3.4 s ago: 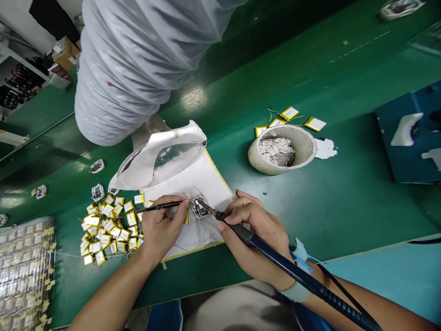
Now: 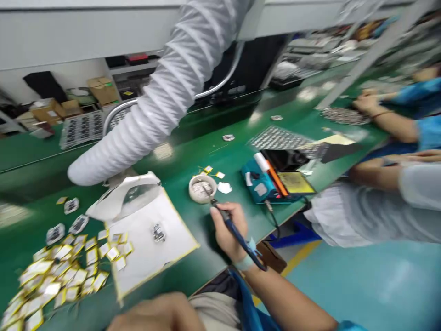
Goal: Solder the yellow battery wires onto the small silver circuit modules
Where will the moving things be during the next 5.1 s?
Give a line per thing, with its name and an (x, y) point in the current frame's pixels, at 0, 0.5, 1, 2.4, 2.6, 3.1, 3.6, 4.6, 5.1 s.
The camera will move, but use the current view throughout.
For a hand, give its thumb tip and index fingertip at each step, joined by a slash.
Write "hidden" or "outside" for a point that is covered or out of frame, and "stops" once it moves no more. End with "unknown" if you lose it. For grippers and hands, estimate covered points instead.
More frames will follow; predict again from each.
dark blue soldering iron: (229, 223) (197, 243) (198, 244) (196, 251) (195, 250) (195, 251) (197, 249) (197, 248) (197, 245)
black tweezers: hidden hidden outside (146, 248) (147, 248) (148, 249) (158, 277) (131, 240) (133, 242)
yellow-edged battery with wires: hidden hidden hidden hidden hidden hidden (129, 252) (144, 246) (147, 241)
right hand: (214, 207)/(215, 209) (168, 227)/(172, 228) (172, 232)/(175, 232) (170, 237)/(176, 241) (169, 239)/(175, 243) (169, 238)/(176, 241) (172, 235)/(178, 240) (171, 231)/(176, 236) (172, 231)/(177, 236)

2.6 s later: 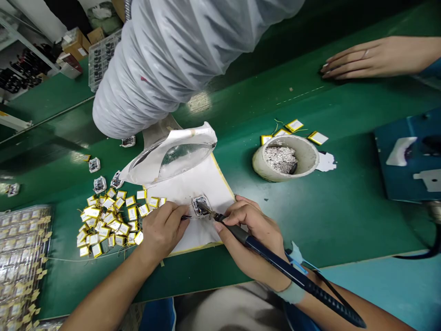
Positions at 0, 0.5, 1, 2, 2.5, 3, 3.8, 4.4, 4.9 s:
black tweezers: (186, 217) (186, 216) (198, 249) (168, 205) (171, 213) (169, 208) stops
yellow-edged battery with wires: hidden hidden (167, 216) (182, 215) (188, 215) (187, 215) hidden hidden hidden
left hand: (180, 209)/(188, 208) (181, 209)/(187, 207) (187, 237)/(192, 235) (175, 206)/(176, 206) (189, 209)/(191, 205) (188, 203)/(192, 203) stops
right hand: (217, 218)/(227, 227) (217, 218)/(228, 225) (223, 216)/(232, 225) (222, 211)/(230, 220) (223, 211)/(231, 220) (221, 214)/(229, 223) (223, 214)/(230, 224) (219, 216)/(227, 225) (218, 215)/(227, 225)

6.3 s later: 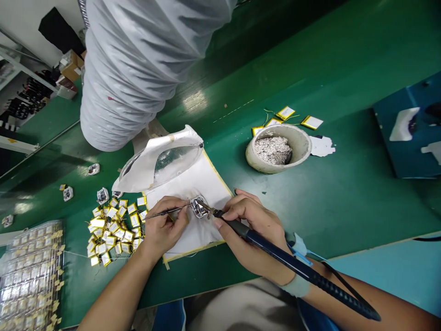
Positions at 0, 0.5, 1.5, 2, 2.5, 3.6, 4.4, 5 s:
dark blue soldering iron: (260, 241) (258, 241) (266, 240) hidden hidden (304, 245) (257, 241) (255, 243)
black tweezers: (167, 211) (168, 211) (121, 201) (104, 197) hidden (163, 227) (180, 213) (181, 214)
small silver circuit module: (199, 207) (199, 207) (199, 211) (103, 195) (51, 191) (68, 185) stops
yellow-edged battery with wires: hidden hidden hidden (89, 188) hidden (65, 178) stops
left hand: (186, 206)/(187, 204) (187, 204)/(188, 203) (191, 216)/(196, 205) (116, 195)/(111, 188) (78, 176)/(73, 180) (170, 220)/(175, 224) (178, 208)/(182, 212) (179, 209)/(184, 214)

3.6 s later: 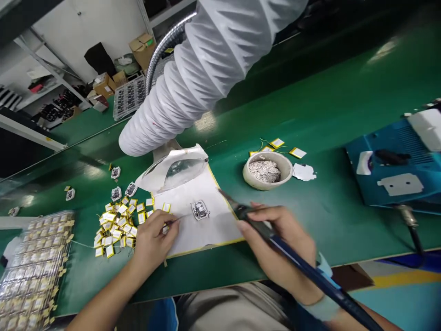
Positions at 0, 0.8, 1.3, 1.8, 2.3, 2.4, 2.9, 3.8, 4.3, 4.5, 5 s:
dark blue soldering iron: (281, 245) (246, 241) (245, 243) (246, 242) (251, 240) stops
black tweezers: (167, 224) (184, 215) (184, 216) (183, 215) (197, 242) (177, 232) (141, 201) (172, 224) (166, 210) (169, 206) (174, 212)
left hand: (175, 219)/(178, 223) (183, 210)/(186, 214) (183, 212)/(187, 216) (183, 211)/(186, 215) (185, 231)/(190, 231) (171, 223)/(175, 220) (151, 203)/(146, 204) (178, 219)/(179, 218) (169, 206)/(176, 202) (180, 206)/(186, 197) (193, 213)/(195, 207)
right hand: (239, 214)/(248, 216) (213, 217)/(221, 224) (212, 219)/(219, 225) (213, 218)/(220, 224) (218, 217)/(224, 223) stops

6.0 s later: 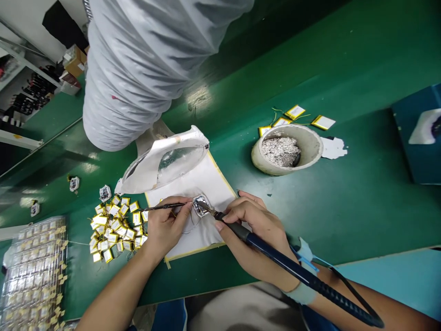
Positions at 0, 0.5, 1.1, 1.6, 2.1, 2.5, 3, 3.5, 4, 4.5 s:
black tweezers: (167, 206) (168, 205) (168, 221) (160, 199) (167, 197) (166, 194) (164, 195) (167, 197) (167, 197) (162, 199)
left hand: (189, 200)/(190, 202) (188, 200)/(189, 201) (187, 223)/(190, 222) (185, 201)/(179, 201) (188, 196)/(181, 197) (189, 194)/(179, 194) (188, 194)/(180, 195) (191, 195)/(185, 197) (189, 195)/(182, 195) (188, 198)/(176, 196)

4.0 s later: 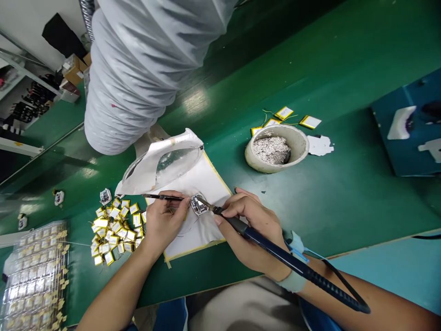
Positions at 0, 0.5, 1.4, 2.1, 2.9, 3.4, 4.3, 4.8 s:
dark blue soldering iron: (258, 237) (258, 236) (253, 236) (261, 235) (254, 229) (250, 223) (261, 234) (259, 238)
black tweezers: (166, 198) (161, 200) (166, 198) (164, 197) (105, 201) (113, 197) (187, 234) (191, 222)
small silver circuit module: (199, 204) (199, 204) (199, 204) (199, 204) (112, 194) (91, 183) stops
small silver circuit module: hidden hidden hidden hidden hidden (118, 195) (199, 205) (199, 205)
yellow-edged battery with wires: (184, 214) (184, 214) hidden (185, 213) (115, 188) (87, 178) stops
left hand: (187, 195)/(180, 196) (186, 197)/(174, 197) (189, 193)/(182, 196) (180, 195)/(179, 195) (114, 201)/(110, 194) (116, 196)/(122, 195) (187, 232)/(191, 229) (183, 210)/(188, 207)
right hand: (216, 211)/(223, 219) (217, 211)/(224, 219) (214, 211)/(221, 219) (220, 208)/(227, 216) (220, 213)/(230, 214) (218, 207)/(226, 209) (219, 208)/(225, 210) (216, 213)/(225, 218)

